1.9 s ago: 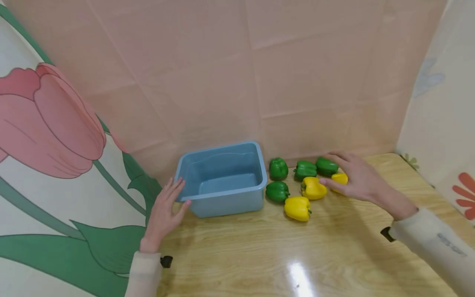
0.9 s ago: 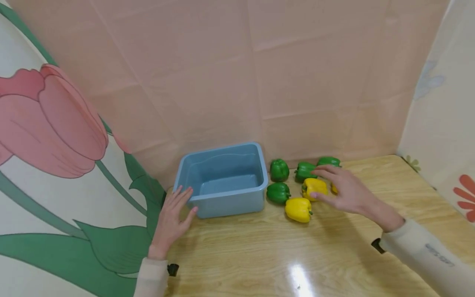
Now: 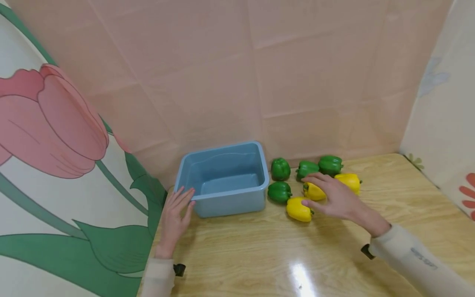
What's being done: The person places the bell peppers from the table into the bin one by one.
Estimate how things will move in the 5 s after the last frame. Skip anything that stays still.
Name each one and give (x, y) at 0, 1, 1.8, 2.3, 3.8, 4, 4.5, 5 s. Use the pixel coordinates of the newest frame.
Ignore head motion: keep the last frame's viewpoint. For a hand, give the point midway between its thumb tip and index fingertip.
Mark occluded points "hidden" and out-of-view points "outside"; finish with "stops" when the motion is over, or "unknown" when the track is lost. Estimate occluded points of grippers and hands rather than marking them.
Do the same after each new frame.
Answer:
yellow bell pepper: (299, 210) (299, 210) (299, 209) (299, 210) (300, 207) (300, 206) (300, 202) (299, 197)
right hand: (312, 191) (306, 200) (300, 207) (299, 212) (302, 208) (302, 207) (303, 203) (301, 197)

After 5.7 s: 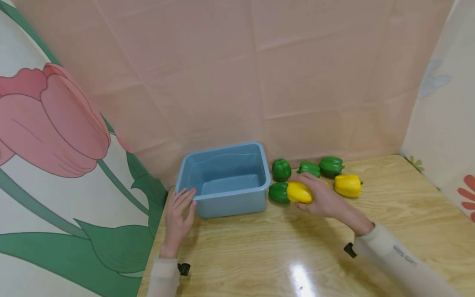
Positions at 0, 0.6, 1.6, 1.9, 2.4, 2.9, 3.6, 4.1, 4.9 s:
yellow bell pepper: (300, 193) (299, 187) (294, 179) (292, 177) (287, 174) (283, 170) (276, 168) (269, 166) (256, 166)
right hand: (301, 193) (299, 188) (294, 179) (292, 177) (287, 174) (282, 171) (276, 169) (269, 167) (257, 167)

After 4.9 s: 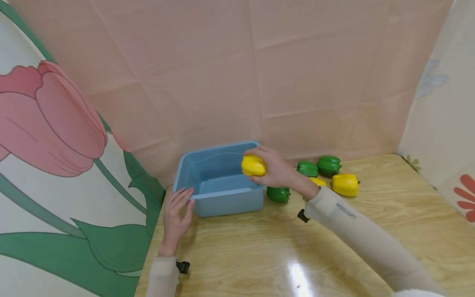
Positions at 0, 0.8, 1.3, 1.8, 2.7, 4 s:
yellow bell pepper: (254, 166) (244, 164) (238, 163) (232, 161) (224, 163) (232, 188)
right hand: (255, 167) (245, 165) (240, 164) (234, 162) (228, 164) (232, 161)

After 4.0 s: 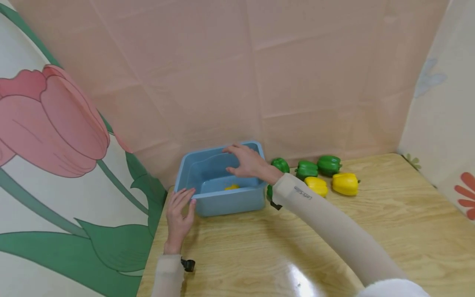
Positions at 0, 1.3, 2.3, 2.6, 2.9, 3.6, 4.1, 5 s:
right hand: (232, 161) (242, 165) (249, 166) (251, 166) (255, 167) (261, 168) (266, 169) (275, 167)

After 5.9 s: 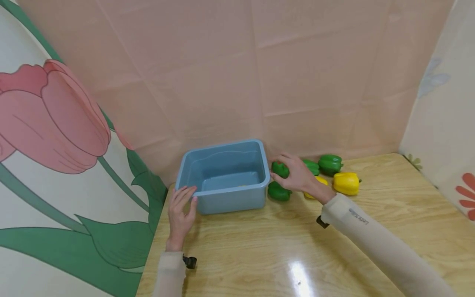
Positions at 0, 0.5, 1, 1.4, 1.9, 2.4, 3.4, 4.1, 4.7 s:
right hand: (279, 169) (282, 173) (282, 176) (281, 179) (280, 183) (279, 185) (280, 190) (283, 188) (284, 185)

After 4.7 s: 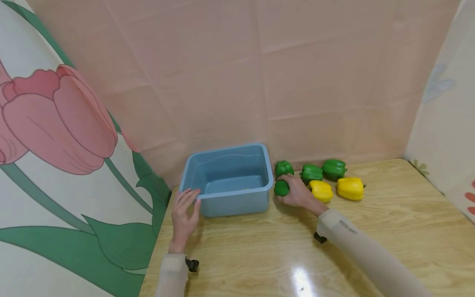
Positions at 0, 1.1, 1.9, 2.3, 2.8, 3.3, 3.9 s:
green bell pepper: (282, 188) (285, 177) (285, 172) (286, 169) (286, 165) (282, 162) (278, 160)
right hand: (287, 189) (289, 178) (286, 173) (287, 170) (287, 165) (283, 163) (279, 161)

